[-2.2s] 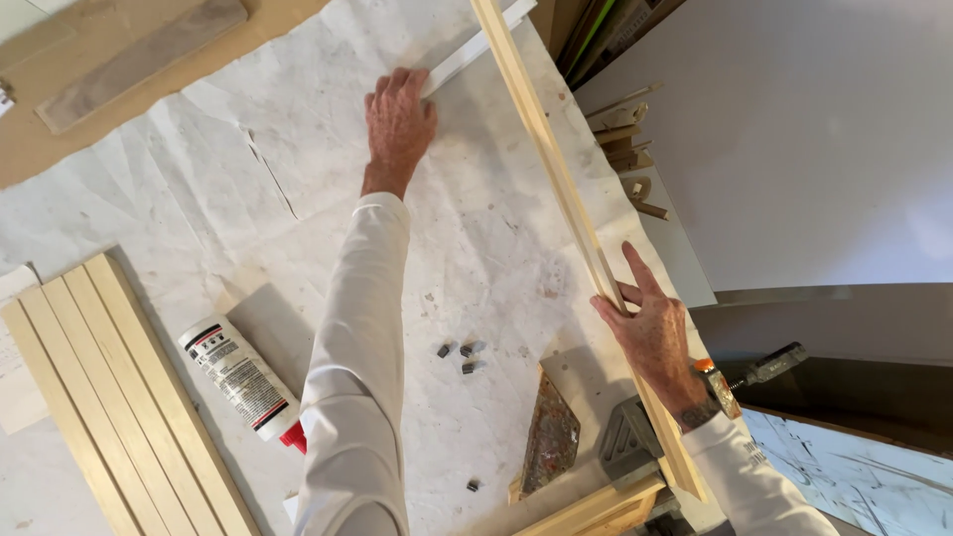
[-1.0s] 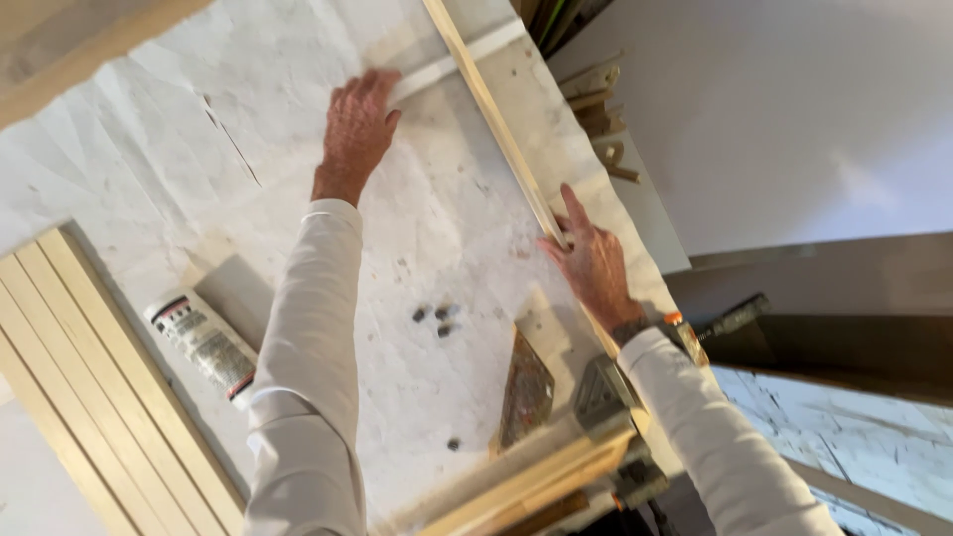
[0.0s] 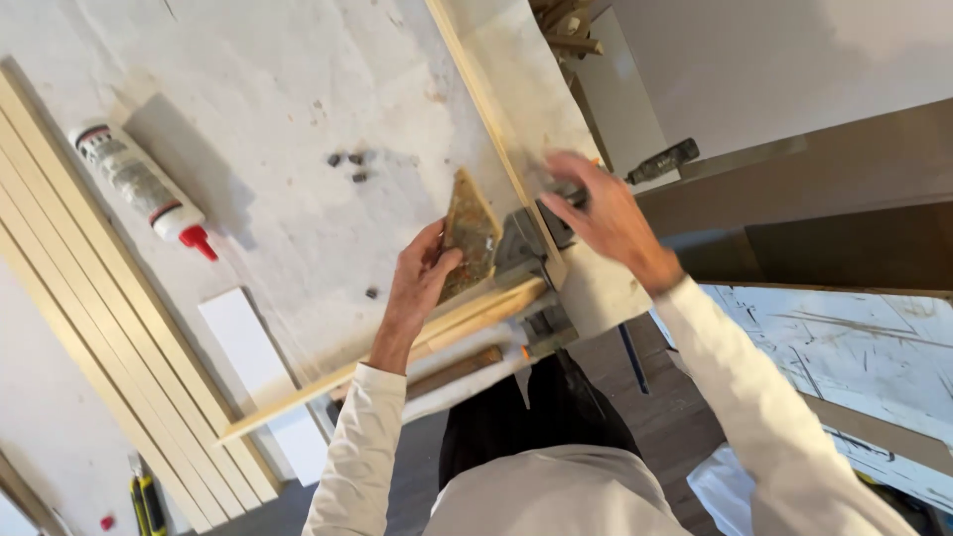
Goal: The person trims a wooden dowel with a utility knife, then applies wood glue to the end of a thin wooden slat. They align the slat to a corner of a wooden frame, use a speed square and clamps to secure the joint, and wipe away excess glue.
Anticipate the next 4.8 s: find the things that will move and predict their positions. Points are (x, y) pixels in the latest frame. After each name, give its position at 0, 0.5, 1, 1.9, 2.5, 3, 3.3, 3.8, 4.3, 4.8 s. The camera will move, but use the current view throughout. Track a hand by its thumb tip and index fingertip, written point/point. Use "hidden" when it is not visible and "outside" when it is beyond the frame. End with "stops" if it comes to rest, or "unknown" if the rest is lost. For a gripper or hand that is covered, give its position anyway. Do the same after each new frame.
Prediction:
long thin wooden slat: (479, 101) (480, 113) (480, 117) (482, 110) (487, 124) stops
long thin wooden slat: (357, 372) (357, 372) (357, 372) (357, 372) (398, 349) (399, 347) (396, 346) (402, 346) (393, 356) (398, 350)
paint-stained triangular speed square: (471, 235) (508, 244) (513, 239) (518, 238) (512, 243) stops
short wooden batten: (462, 328) (462, 328) (462, 328) (462, 328) (449, 335) (450, 333) (446, 333) (445, 337) (452, 337) (508, 303)
left hand: (465, 249)/(457, 218) (495, 254)/(492, 229) (501, 254)/(495, 228) (510, 254)/(496, 220) (410, 369)/(408, 348) (391, 376)/(395, 347) (380, 352)/(396, 339) (416, 377)/(412, 342) (440, 350)/(447, 336) (505, 323)/(521, 308)
right hand: (539, 192)/(546, 160) (505, 167)/(510, 127) (506, 160)/(510, 124) (508, 160)/(508, 130) (607, 289)/(613, 260) (591, 371)/(601, 336) (576, 388)/(584, 342) (576, 389)/(583, 344) (576, 389)/(584, 347) (571, 393)/(576, 357)

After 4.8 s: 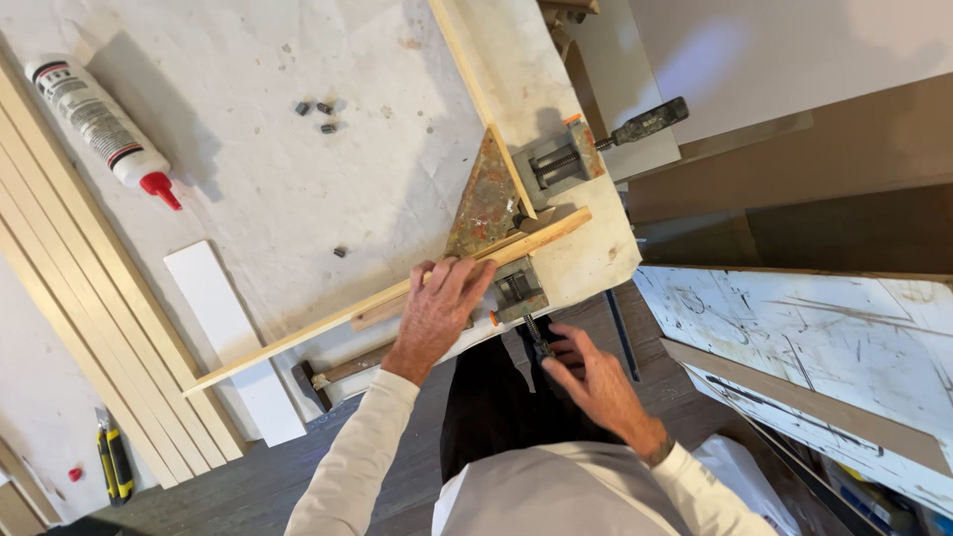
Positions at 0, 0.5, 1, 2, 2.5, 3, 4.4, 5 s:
long thin wooden slat: (465, 67) (465, 67) (465, 67) (465, 67) (465, 67) (465, 67) (461, 67) outside
paint-stained triangular speed square: (487, 201) (487, 201) (487, 201) (487, 201) (487, 201) (489, 173) stops
short wooden batten: (479, 265) (470, 257) (472, 258) (482, 259) (487, 257) (445, 280) stops
left hand: (475, 285)/(492, 270) (499, 274)/(489, 266) (498, 269)/(487, 269) (498, 267)/(489, 262) (500, 267)/(491, 260) (523, 254)/(521, 192) (527, 256)/(524, 198) (534, 257)/(528, 196)
right hand: (544, 362)/(553, 327) (546, 398)/(563, 368) (568, 373)/(555, 365) (515, 347)/(536, 366) (522, 359)/(549, 370) (490, 52)/(505, 38) (451, 61)/(446, 48) outside

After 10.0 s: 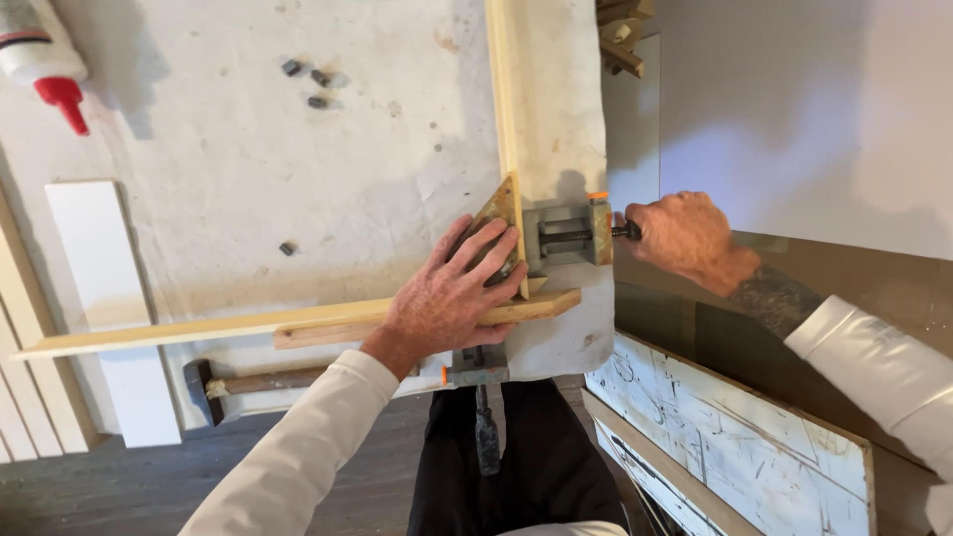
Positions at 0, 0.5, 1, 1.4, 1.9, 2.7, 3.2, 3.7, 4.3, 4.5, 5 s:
long thin wooden slat: (283, 320) (283, 320) (283, 320) (283, 320) (283, 320) (283, 320) (283, 320) (283, 320) (283, 320) (283, 320) (360, 315)
paint-stained triangular speed square: (499, 223) (496, 220) (494, 220) (499, 219) (499, 218) (502, 203) (503, 204) (497, 206) (486, 256) stops
short wooden batten: (405, 325) (405, 325) (405, 325) (405, 325) (405, 325) (405, 325) (405, 325) (405, 325) (490, 309) (435, 324) (422, 329)
left hand: (510, 313)/(522, 268) (508, 311)/(520, 265) (509, 314)/(516, 270) (522, 308)/(529, 264) (533, 305)/(540, 261) (494, 314)/(522, 266) (489, 316)/(522, 268) (488, 317)/(517, 268) (483, 318)/(521, 251) (382, 321)/(388, 272) (353, 326)/(368, 304)
right hand: (628, 232)/(648, 235) (631, 232)/(649, 224) (636, 244)/(658, 251) (638, 249)/(661, 250) (637, 245)/(661, 247) (476, 403)/(465, 430) (466, 401)/(475, 439) (505, 436)/(473, 439) (446, 343)/(559, 305) (440, 340)/(560, 302) (444, 342)/(540, 305)

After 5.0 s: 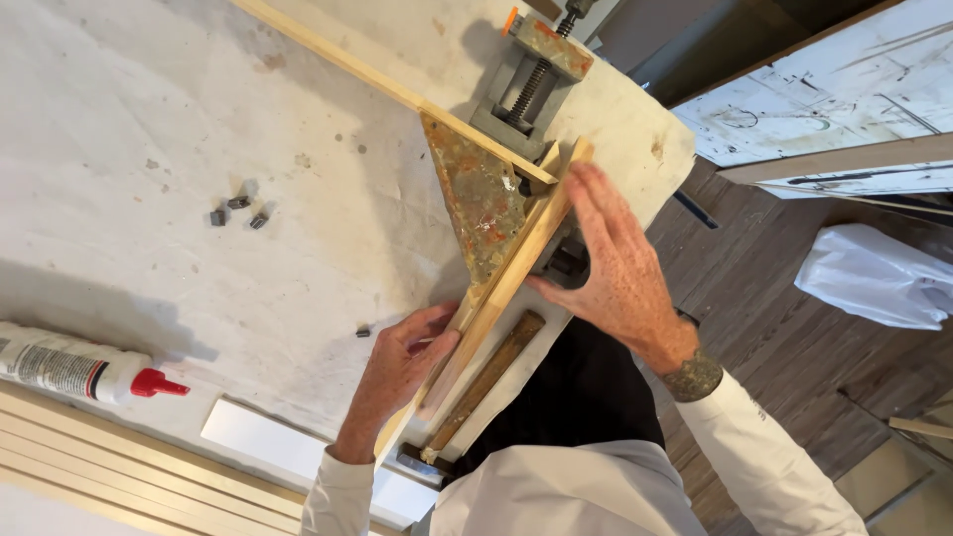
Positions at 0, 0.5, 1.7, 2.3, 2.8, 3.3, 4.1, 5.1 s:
short wooden batten: (505, 287) (484, 308) (473, 309) (472, 310) stops
left hand: (455, 337)/(452, 308) (455, 334)/(451, 309) (459, 326)/(456, 303) (457, 325)/(455, 305) (458, 325)/(455, 300) (461, 322)/(464, 300) (462, 322)/(462, 302) (539, 244)/(551, 171)
right hand: (527, 283)/(566, 173) (523, 270)/(540, 218) (531, 265)/(544, 211) (533, 266)/(545, 211) (532, 269)/(545, 217) (530, 265)/(541, 207) (535, 266)/(539, 206) (536, 258)/(548, 206)

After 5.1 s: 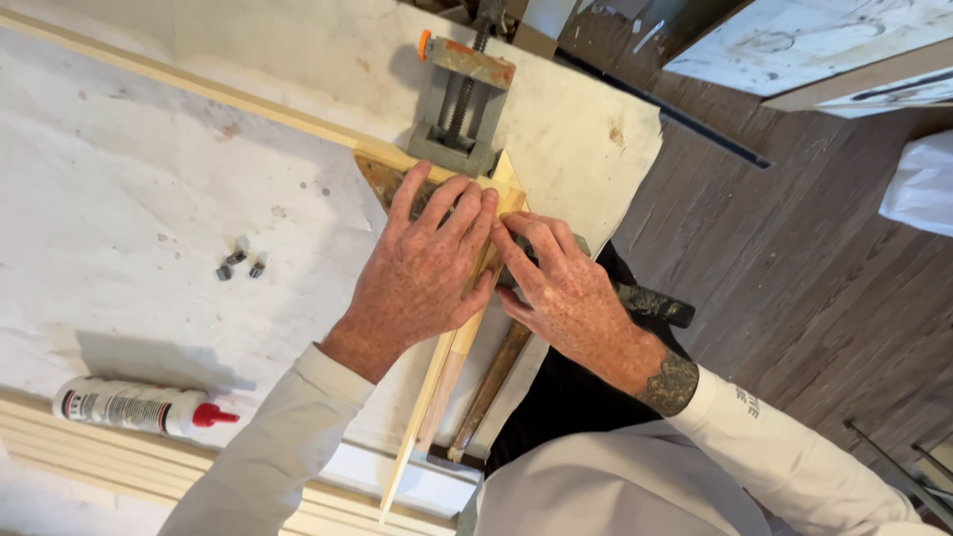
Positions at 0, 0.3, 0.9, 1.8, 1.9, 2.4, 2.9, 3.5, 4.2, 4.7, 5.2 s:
long thin wooden slat: (441, 350) (453, 345) (474, 347) (465, 341) (465, 338) (451, 352) (467, 304) (489, 241) stops
short wooden batten: (466, 331) (470, 327) (468, 326) (466, 318) (465, 317) (466, 319) (513, 222) stops
grey screw clamp with black handle: (625, 296) (625, 296) (625, 296) (561, 269) stops
left hand: (495, 264)/(491, 192) (497, 263)/(495, 190) (493, 262)/(504, 192) (487, 267)/(497, 198) (486, 266)/(499, 196) (484, 270)/(495, 201) (482, 249)/(483, 209) (488, 264)/(476, 206) (459, 213)/(459, 246) (492, 232)/(477, 167) (507, 252)/(480, 167)
right hand: (504, 273)/(497, 226) (506, 273)/(498, 225) (512, 277)/(507, 226) (655, 287)/(633, 304) (651, 279)/(629, 315) (606, 310)/(624, 285) (622, 338)/(669, 325) (555, 193)/(598, 190) (579, 183)/(576, 177) (495, 198)/(532, 174) (534, 248)/(527, 147)

